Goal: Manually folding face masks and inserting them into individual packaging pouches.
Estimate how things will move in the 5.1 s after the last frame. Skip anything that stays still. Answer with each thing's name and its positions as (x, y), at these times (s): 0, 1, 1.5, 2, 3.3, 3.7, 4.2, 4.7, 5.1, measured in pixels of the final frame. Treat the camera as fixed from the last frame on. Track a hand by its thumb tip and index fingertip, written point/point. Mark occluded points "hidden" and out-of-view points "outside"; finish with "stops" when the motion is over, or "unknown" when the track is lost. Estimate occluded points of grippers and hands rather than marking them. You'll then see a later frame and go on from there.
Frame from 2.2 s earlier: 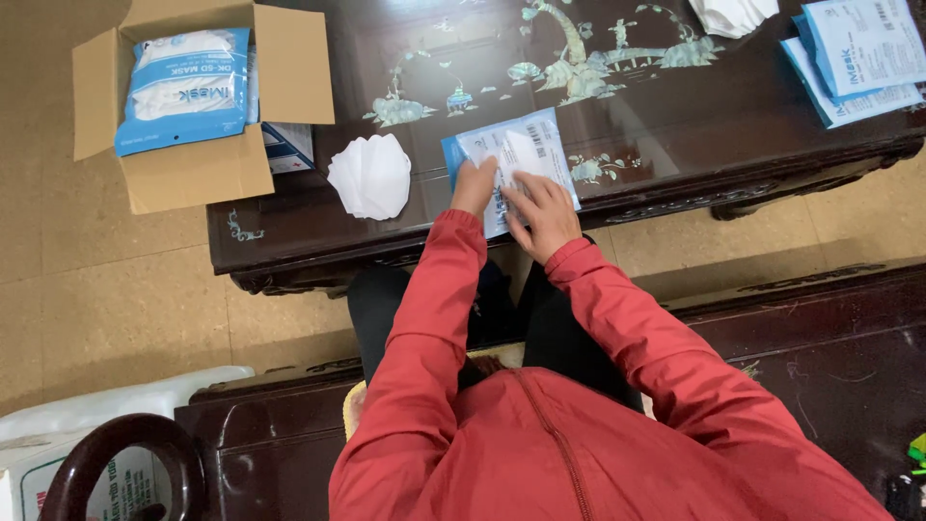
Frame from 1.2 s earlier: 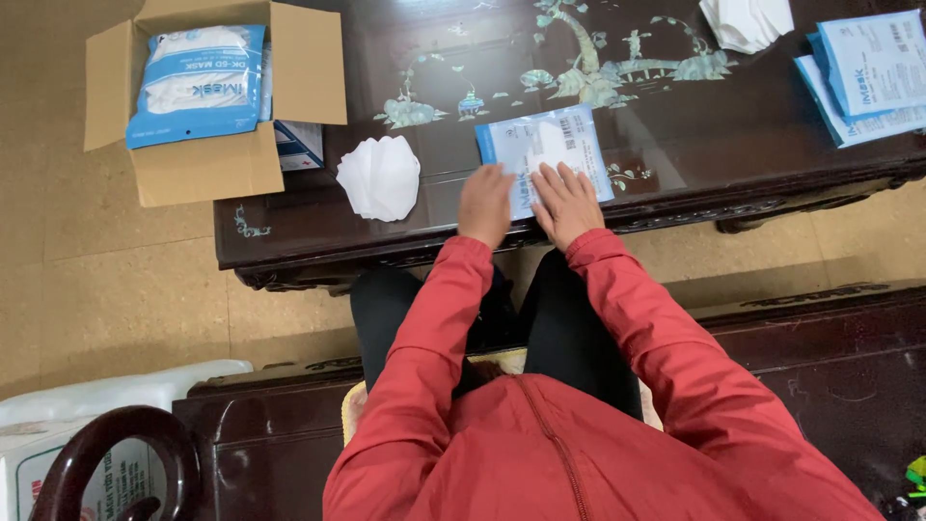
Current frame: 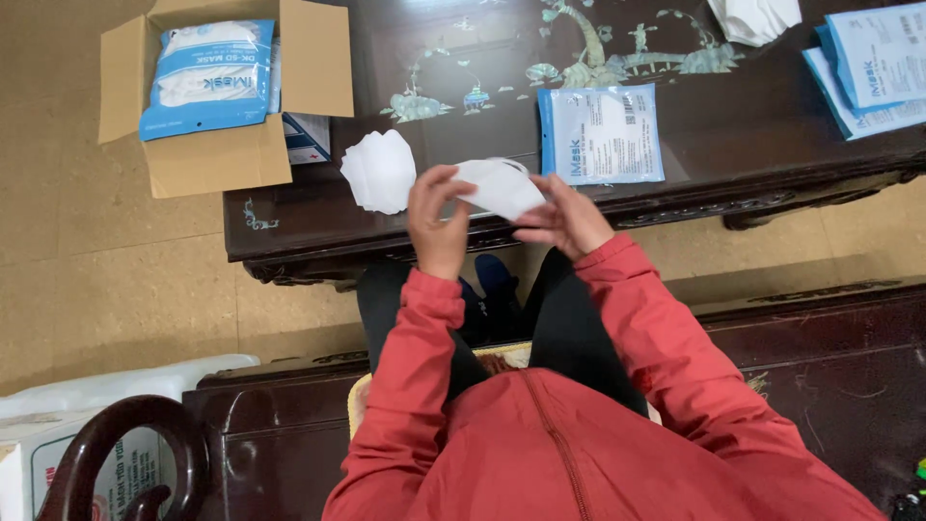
blue and clear mask pouch: (600, 135) (600, 135) (600, 135) (600, 135) (600, 135) (600, 135) (600, 135) (587, 138) (553, 158)
white face mask: (496, 187) (523, 218) (532, 223) (523, 225) (535, 232) (521, 223) (484, 213) (507, 177) (487, 180)
left hand: (463, 198)/(471, 192) (494, 230)/(488, 211) (501, 234)/(499, 225) (491, 222)/(517, 214) (519, 246)/(521, 235) (512, 221)/(508, 211) (499, 212)/(491, 198) (524, 174)/(513, 176) (491, 181)/(475, 175)
right hand: (553, 174)/(527, 177) (543, 221)/(540, 211) (560, 210)/(550, 210) (556, 216)/(549, 217) (540, 220)/(573, 178) (554, 205)/(560, 196) (548, 186)/(556, 178) (546, 175)/(556, 180) (524, 200)/(529, 206)

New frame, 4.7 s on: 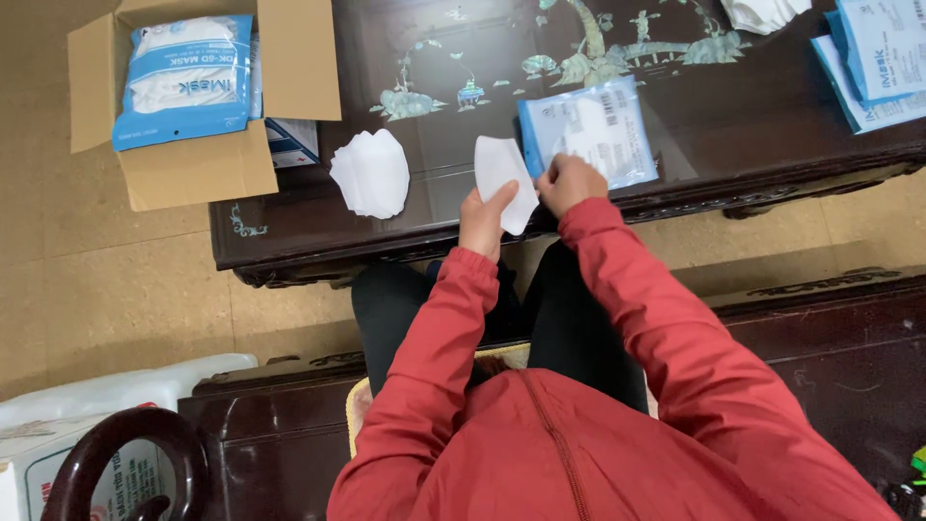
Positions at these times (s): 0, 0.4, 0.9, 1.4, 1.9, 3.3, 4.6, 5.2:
blue and clear mask pouch: (587, 139) (552, 163) (525, 186) (523, 183) (519, 166) (569, 146) (574, 154) (574, 154)
white face mask: (503, 182) (482, 181) (478, 194) (495, 177) hidden hidden hidden hidden
white face mask: (370, 174) (370, 174) (370, 174) (370, 174) (370, 174) (366, 171) (513, 271) (493, 267)
left hand: (522, 178)/(510, 179) (487, 183)/(470, 175) (493, 202)/(478, 198) (510, 189)/(490, 184) (499, 171)/(490, 163) (418, 194)/(386, 170) (505, 254)/(498, 246) (494, 248)/(489, 240)
right hand: (545, 175)/(554, 181) (522, 204)/(527, 209) (492, 226)/(502, 230) (496, 226)/(505, 227) (513, 216)/(512, 182) (554, 187)/(556, 154) (520, 254)/(521, 241) (511, 285)/(523, 237)

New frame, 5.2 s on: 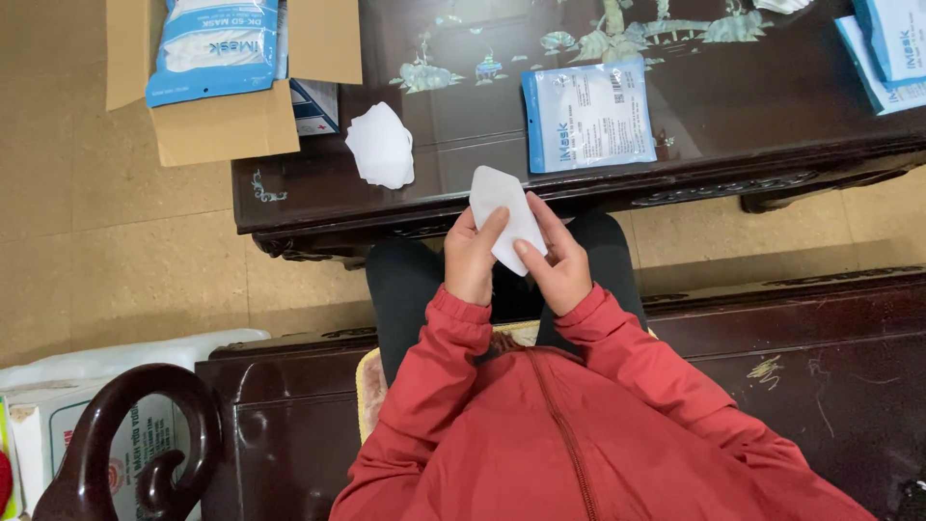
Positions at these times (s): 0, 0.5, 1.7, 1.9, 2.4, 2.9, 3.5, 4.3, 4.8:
blue and clear mask pouch: (587, 116) (587, 116) (590, 110) (586, 108) (585, 105) (577, 113) (541, 133) (571, 128) (581, 111)
white face mask: (505, 217) (516, 219) (524, 132) (522, 133) (535, 123) (524, 127) hidden hidden hidden
left hand: (506, 207)/(502, 200) (516, 213)/(517, 198) (535, 128)/(521, 123) (532, 135)/(517, 130) (546, 129)/(523, 124) (531, 128)/(522, 126) (523, 146)/(492, 127) (536, 160)/(520, 114) (573, 196)/(574, 148)
right hand: (522, 241)/(535, 195) (539, 218)/(544, 191) (552, 161)/(560, 157) (552, 154)/(560, 157) (550, 156)/(559, 161) (538, 170)/(547, 169) (582, 134)/(627, 95) (578, 150)/(598, 142) (595, 140)/(595, 105)

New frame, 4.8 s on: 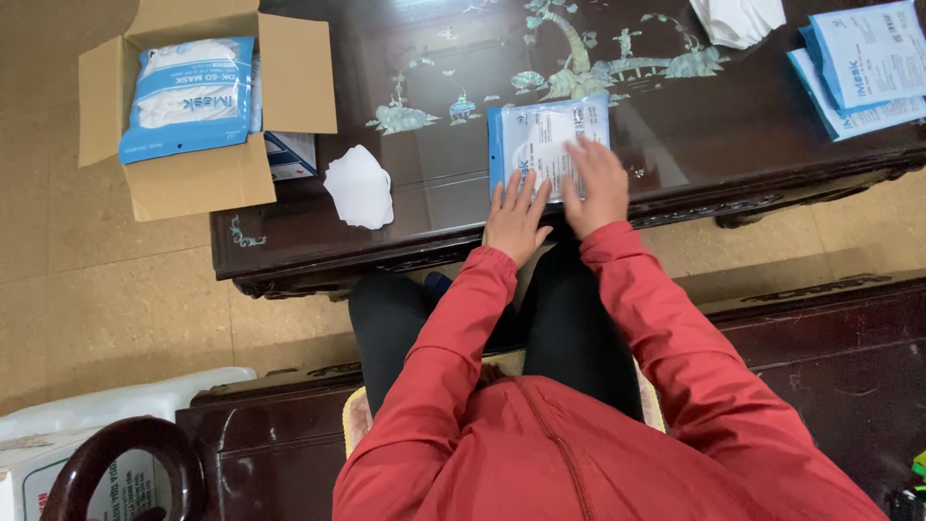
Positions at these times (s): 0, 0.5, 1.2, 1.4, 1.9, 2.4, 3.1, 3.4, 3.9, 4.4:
white face mask: (359, 187) (359, 187) (353, 180) (351, 182) (439, 187) (487, 266) (486, 255) (493, 247) (497, 280) (491, 243)
left hand: (549, 227)/(548, 182) (530, 228)/(536, 189) (387, 205)/(366, 196) (351, 195)/(350, 192) (397, 207)/(396, 200) (489, 266)/(476, 241) (497, 257)/(489, 253) (503, 265)/(457, 232) (488, 291)/(485, 254) (496, 262)/(481, 236)
right hand: (566, 176)/(564, 143) (544, 199)/(540, 170) (538, 198)/(532, 170) (537, 198)/(532, 170) (523, 187)/(531, 151) (501, 254)/(502, 242) (507, 271)/(507, 245) (522, 251)/(515, 239) (504, 280)/(519, 221) (514, 244)/(523, 218)

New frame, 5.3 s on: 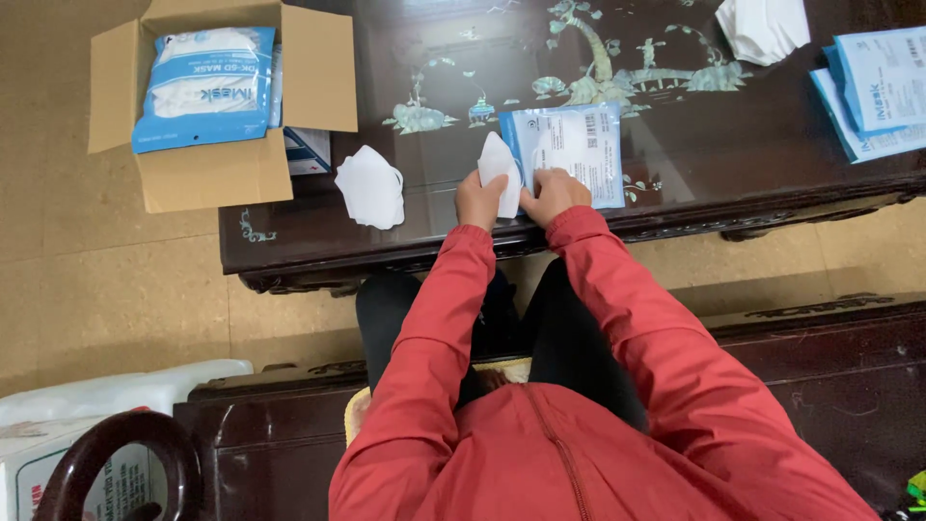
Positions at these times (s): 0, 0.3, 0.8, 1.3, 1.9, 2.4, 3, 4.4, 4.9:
blue and clear mask pouch: (563, 156) (562, 158) (552, 155) (541, 176) (532, 173) (542, 167) stops
white face mask: (369, 188) (369, 188) (369, 188) (369, 188) (369, 188) (369, 188) (369, 188) (502, 212) (515, 234)
left hand: (507, 176)/(493, 172) (514, 174)/(498, 165) (516, 177)/(499, 170) (528, 174)/(499, 166) (519, 174)/(504, 165) (507, 178)/(488, 152) (494, 201)/(501, 180) (460, 216)/(458, 205) (502, 254)/(503, 242)
right hand: (522, 190)/(536, 195) (532, 185)/(541, 196) (522, 198)/(529, 204) (506, 220)/(518, 220) (533, 205)/(546, 169) (520, 206)/(532, 166) (530, 217)/(531, 183) (530, 205)/(537, 193) (538, 224)/(545, 209)

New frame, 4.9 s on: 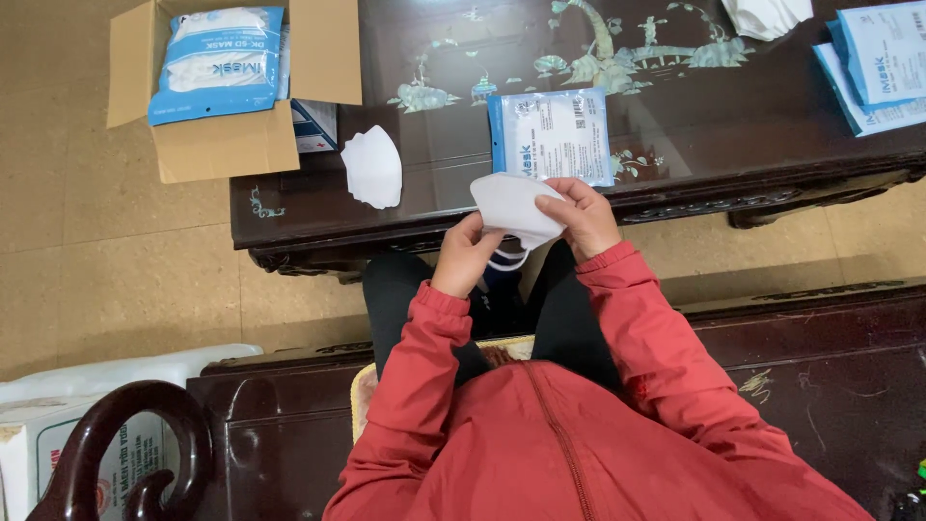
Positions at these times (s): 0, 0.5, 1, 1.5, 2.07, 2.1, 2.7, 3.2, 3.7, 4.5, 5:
blue and clear mask pouch: (550, 139) (550, 139) (550, 139) (550, 139) (551, 140) (550, 139) (552, 136) (552, 135) (542, 138) (541, 147) (529, 146)
white face mask: (517, 207) (511, 197) (509, 222) (491, 197) (465, 156) (468, 156) (500, 150) (503, 140) (497, 156) (506, 150) hidden
left hand: (504, 227)/(505, 215) (484, 210)/(477, 184) (503, 221)/(500, 203) (506, 216)/(499, 197) (463, 156)/(457, 152) (467, 154)/(459, 150) (494, 148)/(485, 136) (497, 140)/(489, 131) (493, 153)/(487, 148) (518, 139)/(506, 144) (509, 150)/(487, 143)
right hand: (539, 198)/(547, 185) (533, 205)/(546, 202) (515, 213)/(523, 193) (509, 205)/(519, 199) (505, 174)/(527, 152) (502, 174)/(528, 154) (521, 168)/(526, 170) (516, 171)/(524, 173) (511, 179)/(521, 183) (508, 188)/(516, 189) (519, 174)/(523, 164)

